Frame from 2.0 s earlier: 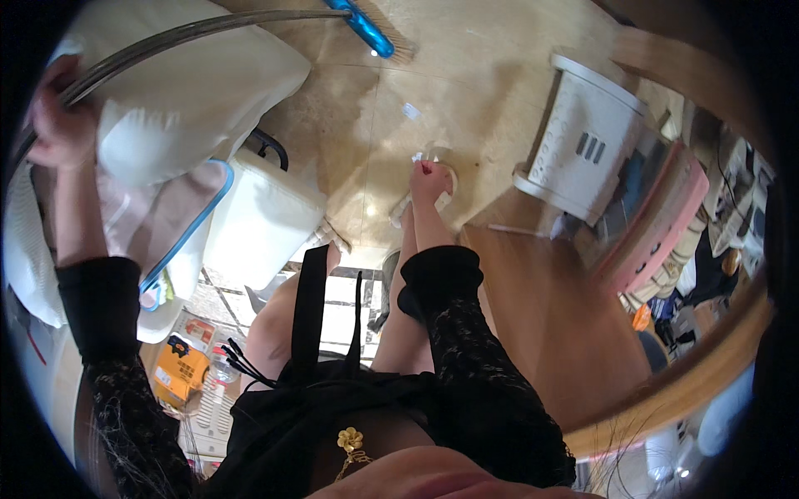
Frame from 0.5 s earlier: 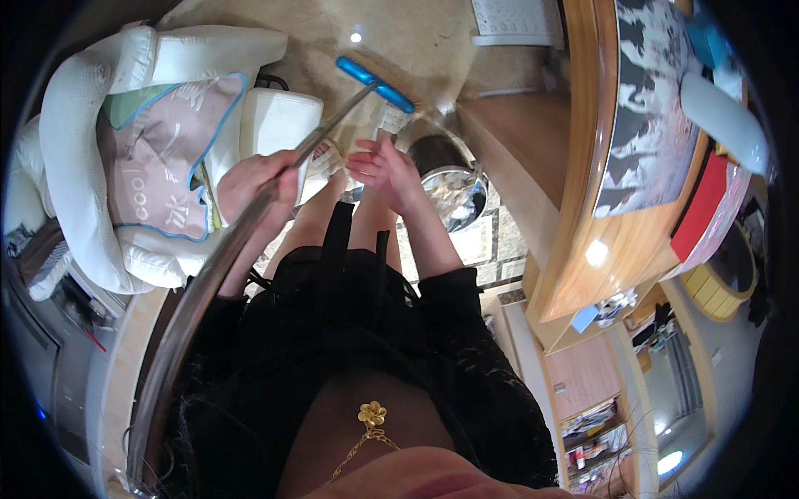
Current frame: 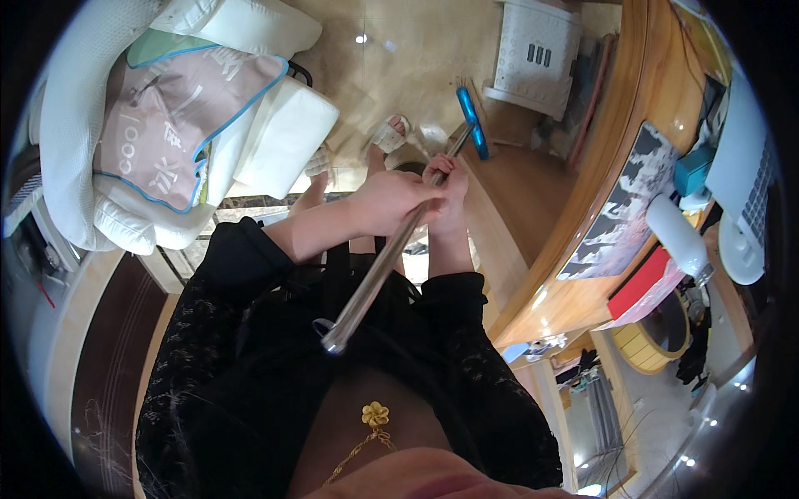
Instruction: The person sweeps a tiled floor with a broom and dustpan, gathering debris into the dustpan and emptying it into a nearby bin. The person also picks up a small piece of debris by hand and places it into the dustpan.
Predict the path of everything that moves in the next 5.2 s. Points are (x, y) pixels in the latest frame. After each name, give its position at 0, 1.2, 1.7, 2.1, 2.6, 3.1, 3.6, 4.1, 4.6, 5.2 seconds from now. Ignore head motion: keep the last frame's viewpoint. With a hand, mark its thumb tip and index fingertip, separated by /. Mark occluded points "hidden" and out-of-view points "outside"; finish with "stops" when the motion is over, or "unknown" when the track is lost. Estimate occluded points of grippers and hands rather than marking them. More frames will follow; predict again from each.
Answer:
blue broom with metal handle: (454, 150) (500, 117) (499, 156) (497, 157) (499, 163) (484, 142) (480, 134) (480, 146) (468, 125) (415, 118)
left hand: (435, 220)/(441, 200) (458, 181)/(467, 173) (434, 231)/(437, 221) (408, 254)/(422, 253) (392, 242)/(390, 238) (367, 212)/(359, 210) (375, 211)/(368, 208) (356, 214)/(349, 207) (359, 199)/(353, 196) (254, 209)/(250, 206)
right hand: (451, 154)/(451, 159) (495, 119)/(493, 115) (497, 156)/(490, 161) (488, 176)/(480, 177) (484, 167)/(478, 171) (466, 151)/(460, 151) (461, 142)/(456, 144) (462, 152)/(454, 153) (449, 132)/(443, 136) (387, 126)/(380, 126)

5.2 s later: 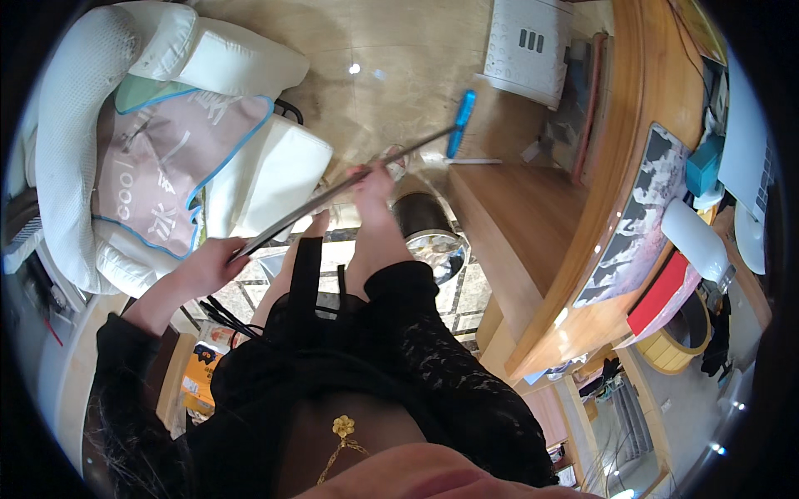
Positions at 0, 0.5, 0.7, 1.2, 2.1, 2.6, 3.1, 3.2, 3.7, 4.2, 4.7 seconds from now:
blue broom with metal handle: (409, 148) (416, 142) (371, 137) (404, 129) (418, 126) (397, 244) (398, 209) (391, 236) (364, 260) (365, 284) (369, 292)
white armchair with cushions: (175, 160) (175, 160) (175, 160) (175, 160) (175, 160) (175, 160) (175, 160) (175, 160) (173, 163) (191, 154) outside
left hand: (249, 258)/(244, 256) (300, 226)/(292, 232) (242, 263)/(234, 272) (290, 247)/(297, 237) (147, 301)/(153, 285) (218, 350)/(223, 347) (170, 348)/(172, 353) (157, 332)/(159, 334) (145, 262)/(139, 260) (190, 264)/(177, 268) (84, 319)/(73, 321)
right hand: (383, 159)/(376, 159) (398, 148)/(394, 151) (348, 151)/(342, 159) (391, 136)/(383, 141) (435, 212)/(437, 200) (448, 317)/(448, 304) (411, 275)/(412, 257) (410, 300)/(409, 282) (397, 339)/(401, 317) (396, 353)/(397, 334) (395, 353)/(395, 337)

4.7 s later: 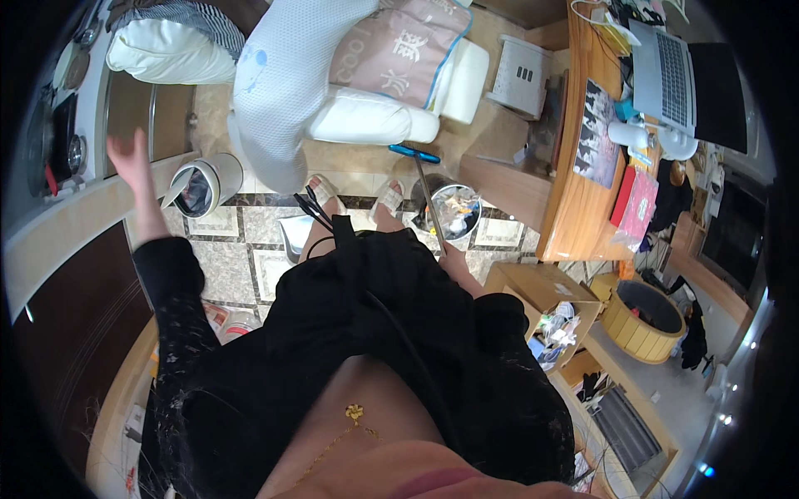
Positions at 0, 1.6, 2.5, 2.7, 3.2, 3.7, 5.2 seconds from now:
blue broom with metal handle: (427, 197) (333, 173) (268, 97) (256, 49) (243, 43) (211, 3) (220, 67)
left hand: (145, 130)/(120, 135) (250, 81)/(242, 41) (274, 299)/(275, 295) (270, 295)/(270, 291) (310, 303)/(308, 300) unknown
right hand: (443, 255)/(441, 244) (368, 201)/(366, 194) (318, 112)/(324, 102) (292, 62)/(295, 54) (265, 55)/(266, 54) outside (261, 45)/(257, 46)

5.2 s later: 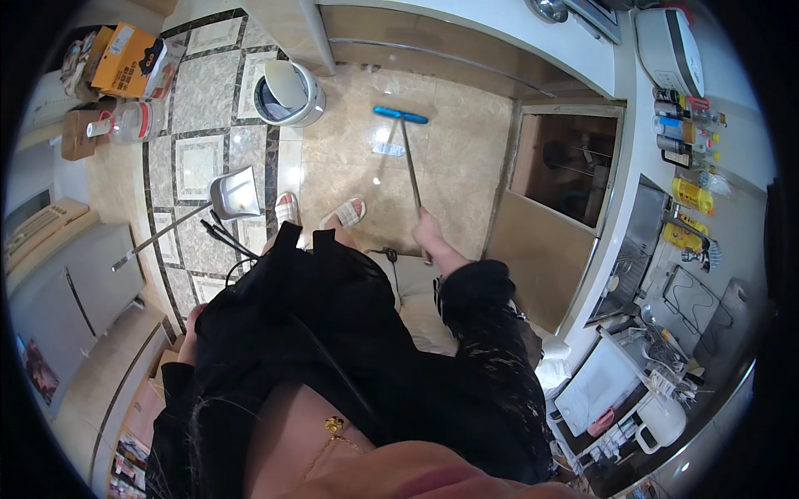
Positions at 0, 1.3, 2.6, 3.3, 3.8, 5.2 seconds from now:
blue broom with metal handle: (409, 162) (477, 173) (481, 215) (345, 238) (298, 253) (236, 264)
right hand: (418, 218)/(420, 206) (477, 220)/(483, 207) (463, 236)/(463, 234) (336, 267)/(347, 259) (295, 281)/(301, 274) (250, 305)/(255, 289)

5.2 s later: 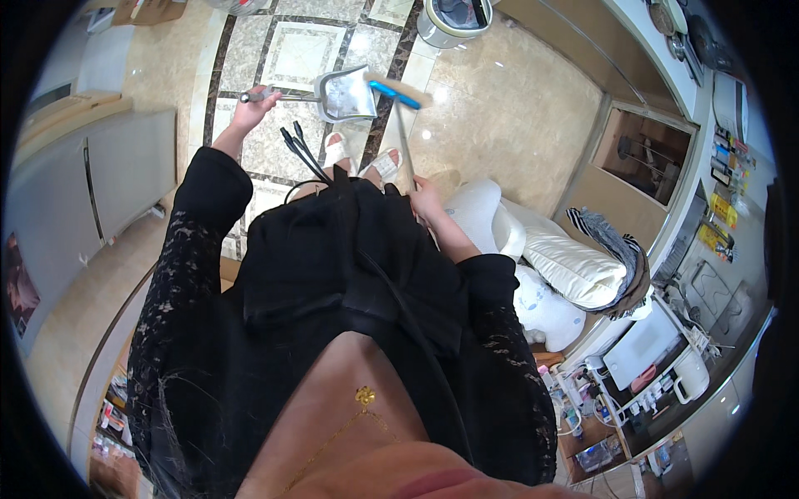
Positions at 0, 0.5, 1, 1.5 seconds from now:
blue broom with metal handle: (403, 140) (397, 146) (366, 173) (306, 173)
long-handled metal dustpan: (342, 95) (342, 87) (304, 73) (276, 81)
left hand: (280, 97)/(272, 91) (248, 85)/(247, 84) (191, 68)/(194, 62) (185, 85)/(185, 80)
right hand: (410, 191)/(413, 176) (422, 233)/(426, 217) (350, 210)/(365, 207) (277, 202)/(290, 196)

